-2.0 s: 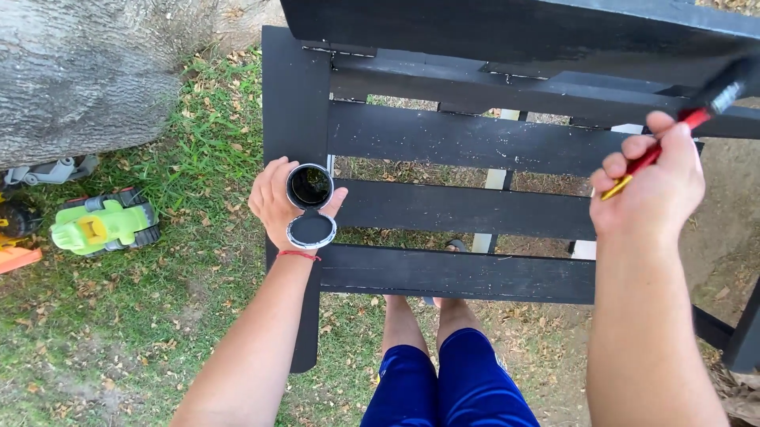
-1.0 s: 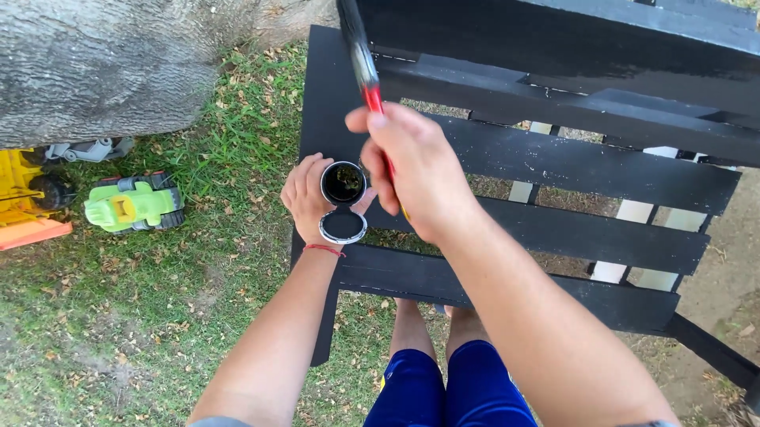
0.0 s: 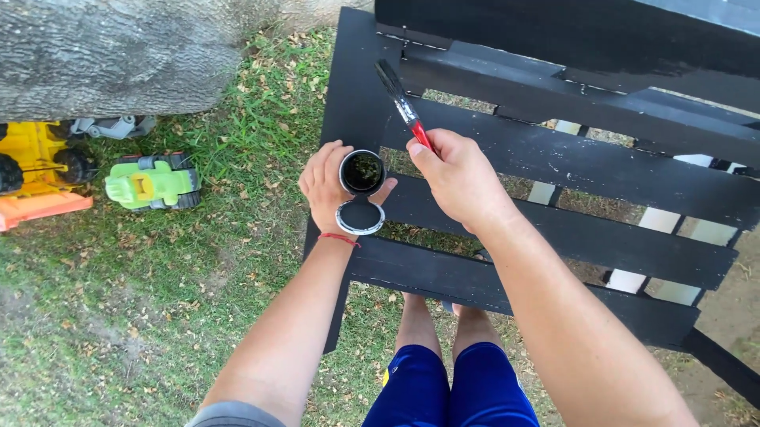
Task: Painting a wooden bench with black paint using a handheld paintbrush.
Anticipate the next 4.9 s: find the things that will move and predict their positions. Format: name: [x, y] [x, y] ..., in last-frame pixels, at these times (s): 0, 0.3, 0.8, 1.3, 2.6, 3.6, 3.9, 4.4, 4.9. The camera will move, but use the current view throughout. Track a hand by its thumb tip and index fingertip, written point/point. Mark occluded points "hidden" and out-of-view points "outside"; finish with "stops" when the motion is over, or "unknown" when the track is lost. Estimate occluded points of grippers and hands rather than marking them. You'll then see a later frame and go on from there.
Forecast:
red-handled paintbrush: [417, 129] [407, 103] [625, 107] [703, 169] [634, 115] [535, 143] [747, 151] [538, 142] [674, 164]
right hand: [419, 145]/[410, 153] [419, 116]/[406, 131] [627, 121]/[601, 138] [667, 174]/[658, 176] [609, 145]/[596, 149] [544, 158]/[520, 165] [735, 161]/[703, 166] [544, 158]/[524, 160] [658, 170]/[631, 169]

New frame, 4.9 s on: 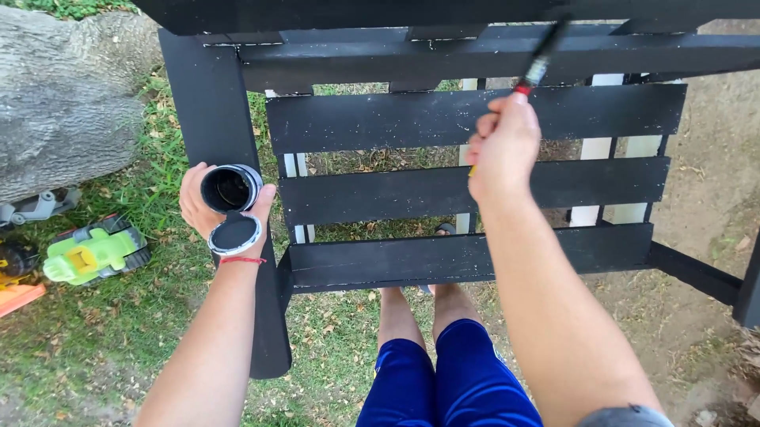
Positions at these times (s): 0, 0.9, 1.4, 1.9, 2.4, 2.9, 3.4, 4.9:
red-handled paintbrush: [522, 90] outside outside hidden hidden hidden hidden hidden
small paint jar with flip lid: [232, 193] [287, 363] hidden hidden hidden hidden hidden hidden
left hand: [274, 181]/[213, 168] [344, 374]/[291, 328] unknown
right hand: [512, 100]/[488, 107] outside unknown

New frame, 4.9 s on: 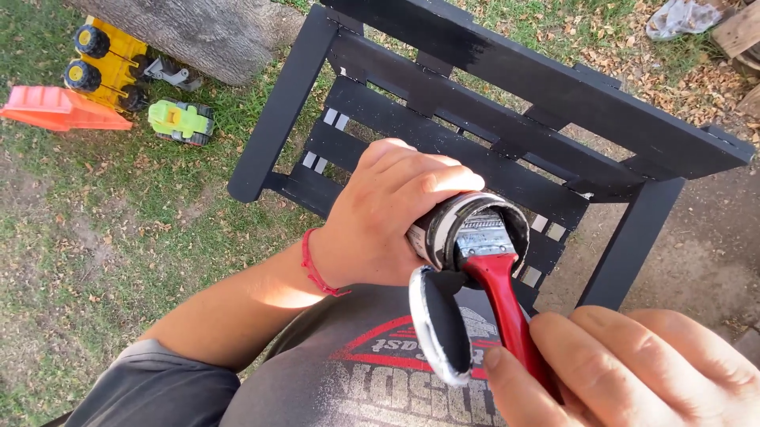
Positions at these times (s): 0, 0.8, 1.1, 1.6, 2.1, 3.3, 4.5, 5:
red-handled paintbrush: [493, 270] [614, 260] [642, 239] [678, 187] [516, 138] [482, 67] [476, 58] [441, 77]
small paint jar with flip lid: [465, 232] [471, 223] [481, 221] [449, 200] [386, 173] [328, 134] stops
left hand: [463, 226]/[475, 190] [427, 261]/[470, 174] [477, 220]/[478, 175] [474, 241]/[453, 168] [409, 204]/[397, 147] [344, 160]/[340, 117] stops
right hand: [508, 350]/[493, 348] outside/[724, 270] [759, 255]/[699, 240] [737, 233]/[727, 209] [508, 172]/[514, 161] [486, 80]/[488, 85] [481, 66]/[474, 85] [448, 85]/[449, 105]

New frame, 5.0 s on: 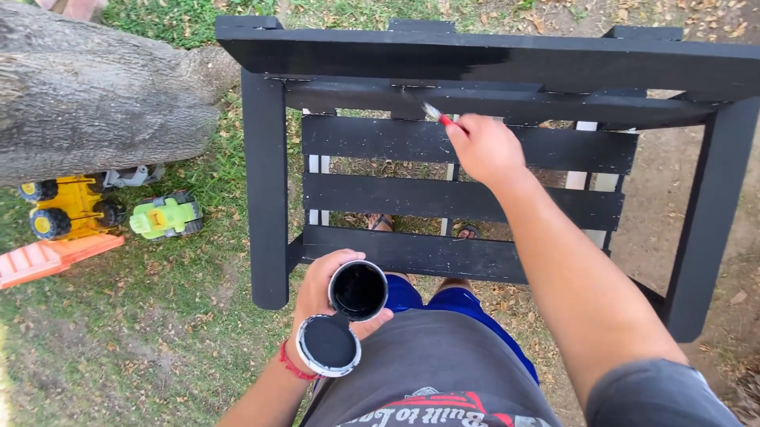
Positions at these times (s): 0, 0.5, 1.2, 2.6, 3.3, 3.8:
red-handled paintbrush: [443, 119] [482, 128] [628, 116] [546, 88] [667, 111] [479, 112]
small paint jar with flip lid: [357, 291] [348, 289] [358, 296] [364, 302] [367, 300] [371, 301]
left hand: [390, 314]/[358, 259] [381, 310]/[350, 260] [391, 319]/[361, 265] [396, 324]/[368, 270] [397, 322]/[370, 269] [403, 323]/[375, 269]
right hand: [455, 126]/[465, 148] [495, 135]/[500, 162] [613, 134]/[602, 135] [537, 122]/[531, 122] [647, 131]/[643, 124] [485, 132]/[484, 143]

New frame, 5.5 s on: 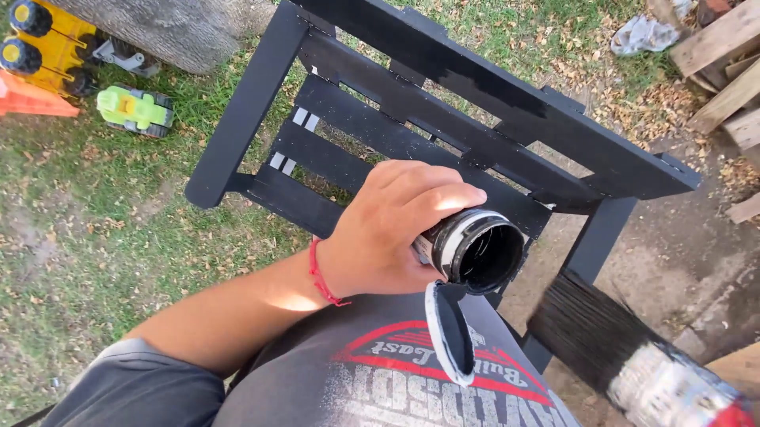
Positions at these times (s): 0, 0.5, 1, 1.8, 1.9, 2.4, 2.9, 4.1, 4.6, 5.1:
red-handled paintbrush: hidden hidden [562, 345] [532, 311] [525, 308] [520, 299] [593, 241] [449, 123] [479, 147] [490, 127]
small paint jar with flip lid: [470, 248] [465, 256] [462, 260] [453, 262] [452, 261] [457, 262] [447, 219] [285, 90] [247, 70] [252, 68]
left hand: [477, 246]/[476, 200] [473, 314]/[485, 219] [471, 289]/[474, 216] [460, 255]/[463, 213] [457, 252]/[462, 212] [460, 254]/[465, 211] [457, 247]/[450, 175] [302, 103]/[278, 71] [268, 82]/[245, 59] [270, 75]/[248, 55]

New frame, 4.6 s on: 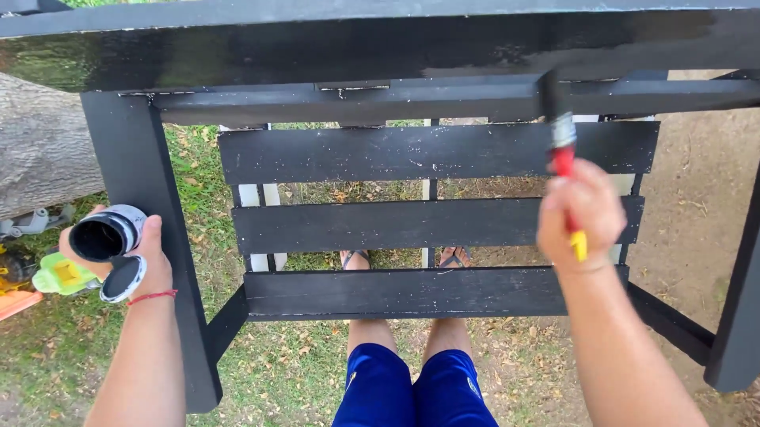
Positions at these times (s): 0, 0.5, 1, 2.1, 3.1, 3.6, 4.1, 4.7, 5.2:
red-handled paintbrush: [563, 160] [579, 118] [547, 122] [694, 111] [718, 121] [612, 158] [428, 152] [672, 159] [443, 166]
right hand: [562, 183]/[551, 191] [572, 144]/[566, 140] [549, 140]/[535, 142] [677, 139]/[664, 140] [706, 162]/[703, 152] [594, 181]/[579, 185] [430, 175]/[424, 189] [649, 196]/[652, 186] [439, 203]/[431, 191]

